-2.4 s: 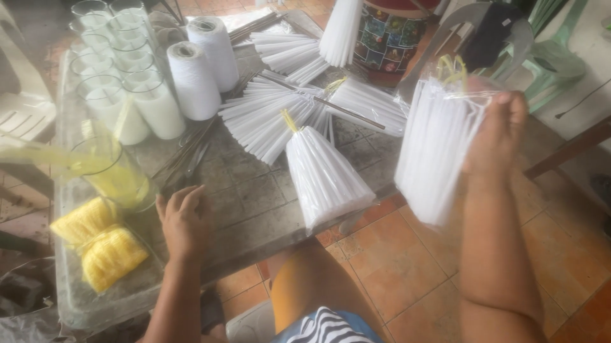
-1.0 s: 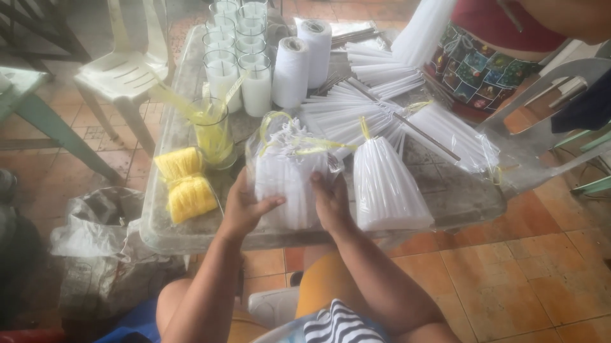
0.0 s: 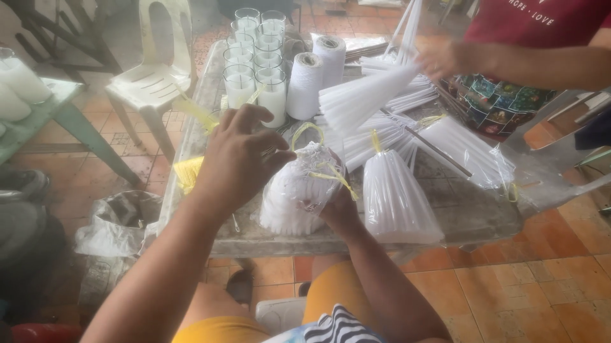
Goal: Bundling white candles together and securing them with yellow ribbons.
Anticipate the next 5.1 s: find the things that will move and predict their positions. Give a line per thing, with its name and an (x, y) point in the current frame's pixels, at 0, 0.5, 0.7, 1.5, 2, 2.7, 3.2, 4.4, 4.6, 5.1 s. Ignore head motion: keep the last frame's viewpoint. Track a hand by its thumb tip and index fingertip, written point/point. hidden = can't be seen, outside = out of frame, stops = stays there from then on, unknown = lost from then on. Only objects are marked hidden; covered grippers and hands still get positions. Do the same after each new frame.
white candle bundle in clear plastic with yellow ribbon: (298, 193) (291, 191) (290, 195) (295, 195) (298, 195) (296, 194) (311, 204) (314, 203) (319, 205) (319, 210)
left hand: (288, 156)/(283, 149) (307, 91)/(294, 113) (310, 130)/(310, 133) (315, 123)/(310, 124) (286, 80)/(288, 80) (318, 145)/(309, 126) (320, 195)/(310, 189) (317, 235)/(304, 219) (319, 208)/(308, 213) (312, 207)/(300, 212)
right hand: (294, 191)/(320, 160) (285, 208)/(332, 146) (294, 188)/(337, 131) (312, 199)/(349, 132) (299, 131)/(307, 130) (302, 123)/(310, 122) (289, 146)/(300, 146) (289, 145)/(298, 144) (286, 156)/(295, 154) (285, 165)/(293, 164)

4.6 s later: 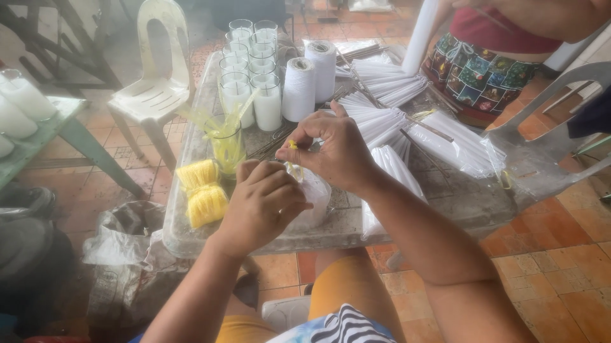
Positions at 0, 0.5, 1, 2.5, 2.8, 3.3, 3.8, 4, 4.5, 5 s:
white candle bundle in clear plastic with yellow ribbon: (311, 194) (312, 200) (299, 216) (300, 200) (299, 198) (289, 200) (282, 196) (280, 196) (294, 202) (294, 203)
left hand: (313, 198)/(302, 203) (306, 197)/(294, 203) (295, 192)/(291, 187) (302, 181)/(300, 175) (298, 177)/(300, 172) (297, 174)/(293, 169) (249, 180)/(235, 174) (247, 193)/(221, 124) (292, 172)/(280, 167) (291, 179)/(277, 169)
right hand: (278, 150)/(287, 148) (277, 158)/(285, 157) (279, 205)/(280, 202) (290, 157)/(292, 150) (327, 207)/(322, 144) (296, 213)/(295, 152) (282, 173)/(288, 168) (281, 171)/(288, 169) (287, 166)/(288, 169) (289, 164)/(289, 168)

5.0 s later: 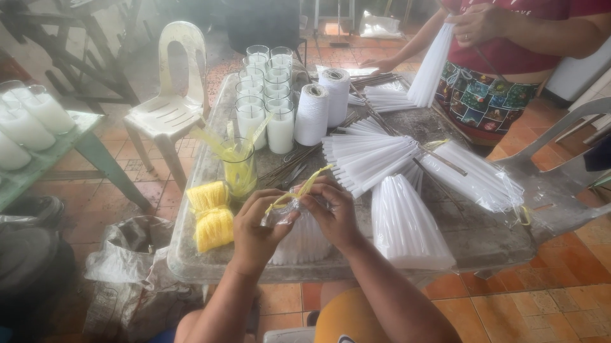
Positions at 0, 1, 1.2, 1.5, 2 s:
white candle bundle in clear plastic with yellow ribbon: (303, 235) (305, 226) (306, 229) (312, 205) (315, 203)
left hand: (301, 210)/(287, 199) (296, 190)/(291, 178) (297, 192)/(298, 187) (301, 176)/(301, 167) (276, 179)/(279, 172)
right hand: (300, 194)/(299, 198) (332, 169)/(323, 181) (331, 180)/(326, 184) (335, 183)/(335, 181) (363, 186)/(370, 180)

